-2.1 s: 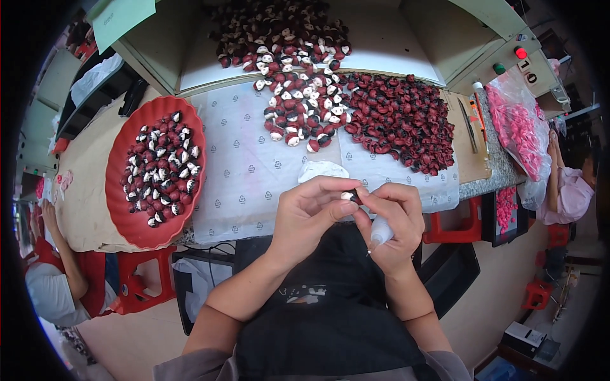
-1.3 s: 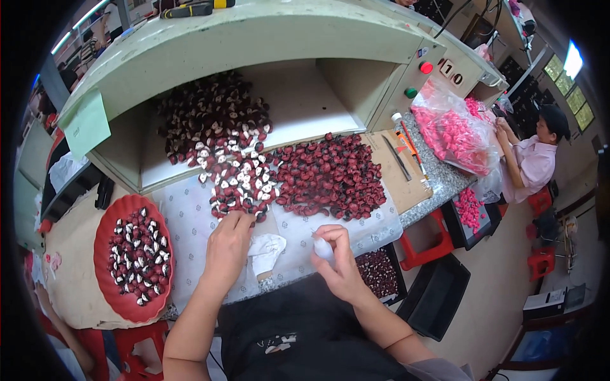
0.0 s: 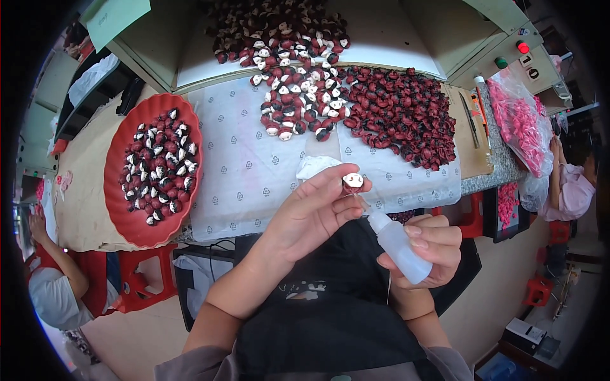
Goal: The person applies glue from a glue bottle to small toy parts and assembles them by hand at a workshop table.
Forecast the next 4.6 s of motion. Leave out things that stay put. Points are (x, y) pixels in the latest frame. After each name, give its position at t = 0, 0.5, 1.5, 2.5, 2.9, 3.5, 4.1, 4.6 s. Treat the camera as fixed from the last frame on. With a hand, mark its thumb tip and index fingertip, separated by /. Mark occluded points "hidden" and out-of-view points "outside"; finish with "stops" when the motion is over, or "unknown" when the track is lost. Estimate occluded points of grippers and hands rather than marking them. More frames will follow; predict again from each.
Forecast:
translucent glue bottle: (400, 248) (395, 250) (396, 245) (385, 197) (359, 234) (401, 213) (400, 224) (421, 201)
red and white toy head: (353, 183) (355, 189) (348, 183) (342, 130) (343, 140) (365, 166) (375, 184) (374, 192)
red and black toy hair cap: hidden hidden hidden (345, 197) (328, 208) (371, 170) (376, 187) (374, 195)
left hand: (331, 182)/(356, 166) (334, 186)/(358, 171) (328, 182)/(351, 169) (324, 135)/(340, 122) (325, 144)/(339, 131) (345, 166)/(362, 152) (364, 191)/(369, 172) (364, 201)/(369, 182)
right hand: (367, 258)/(413, 244) (364, 263)/(408, 247) (369, 256)/(411, 242) (354, 198)/(355, 186) (332, 218)/(337, 204) (373, 183)/(383, 170) (371, 197)/(387, 182) (382, 198)/(385, 190)

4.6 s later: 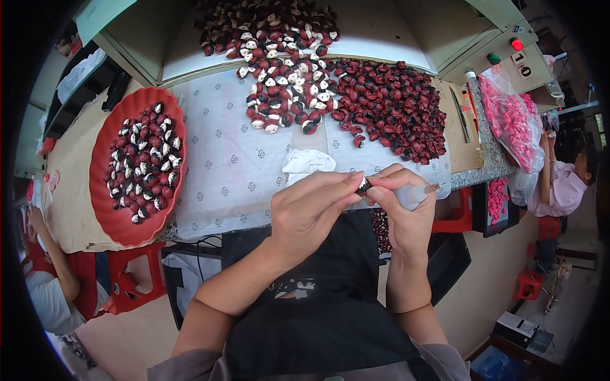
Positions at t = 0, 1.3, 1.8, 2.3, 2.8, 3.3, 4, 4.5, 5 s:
translucent glue bottle: (412, 195) (395, 179) (401, 183) (441, 212) (392, 259) (385, 257) (386, 257) (390, 253) (418, 206)
red and white toy head: (310, 128) (310, 128) (313, 129) (329, 166) (341, 189) (344, 194) (341, 189) (340, 187) (297, 155)
left hand: (353, 195)/(358, 175) (254, 136)/(256, 117) (307, 139)/(316, 122) (308, 170)/(323, 152) (321, 188)/(344, 171) (326, 191)/(348, 177) (322, 185)/(344, 172) (320, 184)/(345, 171) (280, 161)/(303, 142)
right hand: (371, 191)/(374, 183) (380, 186)/(399, 158) (392, 196)/(399, 162) (436, 222)/(452, 202) (360, 276)/(406, 255) (354, 272)/(399, 255) (356, 272)/(399, 254) (358, 266)/(403, 250) (395, 206)/(427, 193)

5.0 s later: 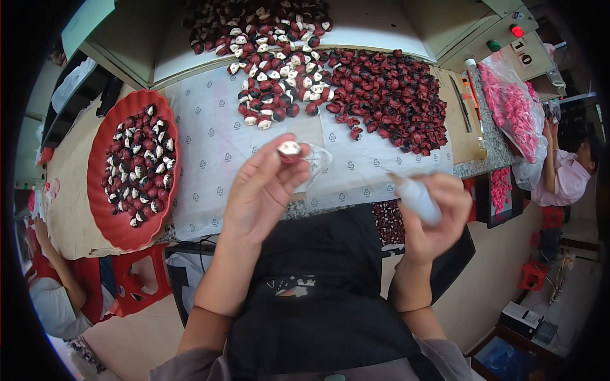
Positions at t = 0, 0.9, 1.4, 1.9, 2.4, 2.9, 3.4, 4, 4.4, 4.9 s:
translucent glue bottle: (417, 200) (341, 207) (402, 205) (374, 201) (402, 199) (389, 199) (365, 221) (393, 183) (401, 186) (446, 206)
red and white toy head: (289, 151) (307, 119) (327, 151) (343, 165) (347, 176) (342, 177) (331, 189) hidden hidden hidden
red and black toy hair cap: hidden (306, 190) (358, 178) (347, 166) (348, 180) (343, 180) (335, 186) hidden hidden hidden
red and white toy head: (312, 110) (312, 110) (312, 110) (312, 110) (312, 110) (312, 110) (312, 110) (306, 112) (306, 112) (343, 176)
left hand: (271, 158)/(295, 138) (289, 130)/(307, 106) (305, 153)/(326, 135) (328, 172)/(340, 156) (334, 185)/(335, 164) (336, 195)/(337, 167) (334, 200)/(339, 176) (301, 128)/(306, 105) (311, 126)/(316, 104) (326, 174)/(342, 153)
right hand: (393, 201)/(426, 186) (305, 196)/(315, 183) (346, 192)/(360, 177) (342, 177)/(355, 158) (355, 191)/(361, 176) (348, 185)/(355, 176) (337, 198)/(348, 180) (384, 197)/(397, 166) (397, 198)/(400, 160) (446, 221)/(460, 190)

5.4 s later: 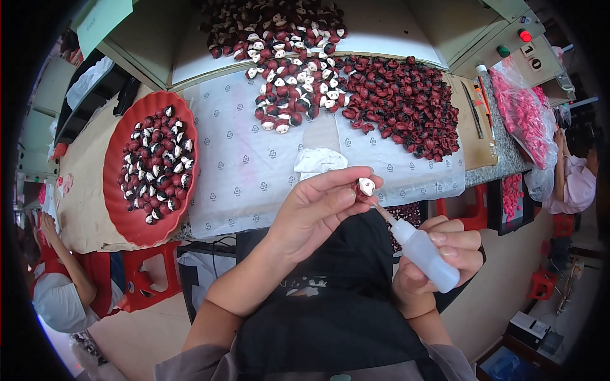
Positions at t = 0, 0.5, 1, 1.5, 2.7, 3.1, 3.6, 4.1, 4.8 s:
translucent glue bottle: (425, 255) (408, 259) (402, 262) (402, 263) (401, 155) (376, 194) (359, 222) (414, 196) (405, 223)
red and white toy head: (365, 189) (368, 195) (365, 197) (362, 193) (287, 141) (323, 119) (337, 132) (360, 162) (364, 176)
red and black toy hair cap: hidden hidden hidden hidden (387, 135) (334, 189) (325, 193) (367, 165) (367, 179)
left hand: (346, 191)/(366, 168) (348, 200)/(368, 175) (343, 195)/(366, 178) (341, 192)/(361, 173) (269, 149)/(286, 123) (301, 125)/(316, 106) (321, 137)/(335, 116) (342, 167)/(356, 144) (355, 189)/(357, 161)
right hand: (408, 282)/(446, 249) (375, 275)/(422, 259) (369, 277)/(417, 260) (371, 277)/(416, 261) (384, 151)/(398, 138) (344, 195)/(349, 184) (332, 204)/(337, 190) (373, 176)/(382, 161) (368, 194)/(381, 182)

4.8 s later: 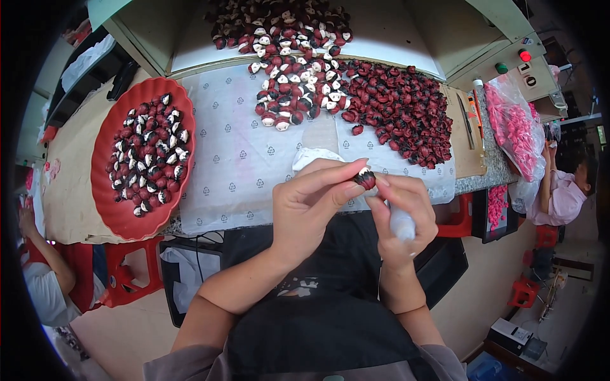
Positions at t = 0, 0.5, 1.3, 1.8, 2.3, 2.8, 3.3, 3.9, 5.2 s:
translucent glue bottle: (402, 225) (415, 198) (379, 227) (392, 194) (393, 200) (425, 205) (426, 256) (399, 264) (400, 260)
red and white toy head: (365, 178) (366, 186) (352, 189) hidden hidden hidden hidden hidden hidden
red and black toy hair cap: (367, 181) (367, 189) (356, 187) hidden hidden hidden hidden hidden hidden
red and white toy head: hidden hidden hidden hidden (289, 115) (342, 162) (354, 189) (355, 196) (354, 194)
left hand: (355, 190)/(358, 163) (356, 194)/(367, 173) (350, 197)/(357, 176) (168, 146)/(158, 119) (287, 127)/(286, 113) (327, 170)/(335, 151) (336, 194)/(351, 172) (337, 195)/(359, 176) (335, 194)/(357, 176)
right hand: (366, 196)/(381, 184) (373, 194)/(377, 184) (358, 201)/(368, 189) (360, 189)/(377, 156) (374, 200)/(398, 173) (414, 217)/(426, 180) (401, 279)/(441, 247) (364, 279)/(412, 262) (365, 271)/(411, 261)

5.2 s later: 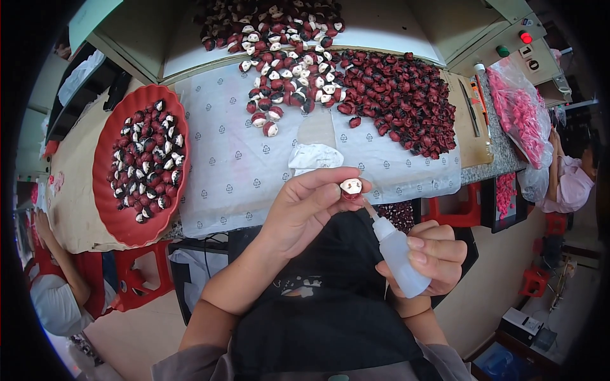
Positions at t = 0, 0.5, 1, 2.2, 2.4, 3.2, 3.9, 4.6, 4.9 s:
translucent glue bottle: (401, 257) (428, 185) (343, 136) (387, 215) (411, 197) (388, 210) (401, 191) (369, 212) (399, 185)
red and white toy head: (351, 189) (280, 133) (245, 124) (330, 137) (345, 155) (355, 168) (352, 169) (337, 177) hidden
red and black toy hair cap: (355, 122) (355, 122) (342, 111) (347, 192) (368, 166) (356, 172) (351, 174) (342, 178) hidden
left hand: (331, 189)/(354, 169) (258, 144)/(276, 119) (228, 133)/(240, 108) (305, 143)/(325, 120) (324, 155)/(345, 137) (344, 180)/(350, 159) (346, 187)/(346, 161) (330, 189)/(335, 165) (184, 136)/(168, 115)
right hand: (366, 269)/(412, 258) (405, 187)/(427, 170) (354, 137)/(348, 118) (342, 200)/(349, 189) (366, 175)/(378, 161) (356, 182)/(367, 170) (355, 181)/(363, 170) (342, 193)/(353, 170) (367, 180)/(402, 140)

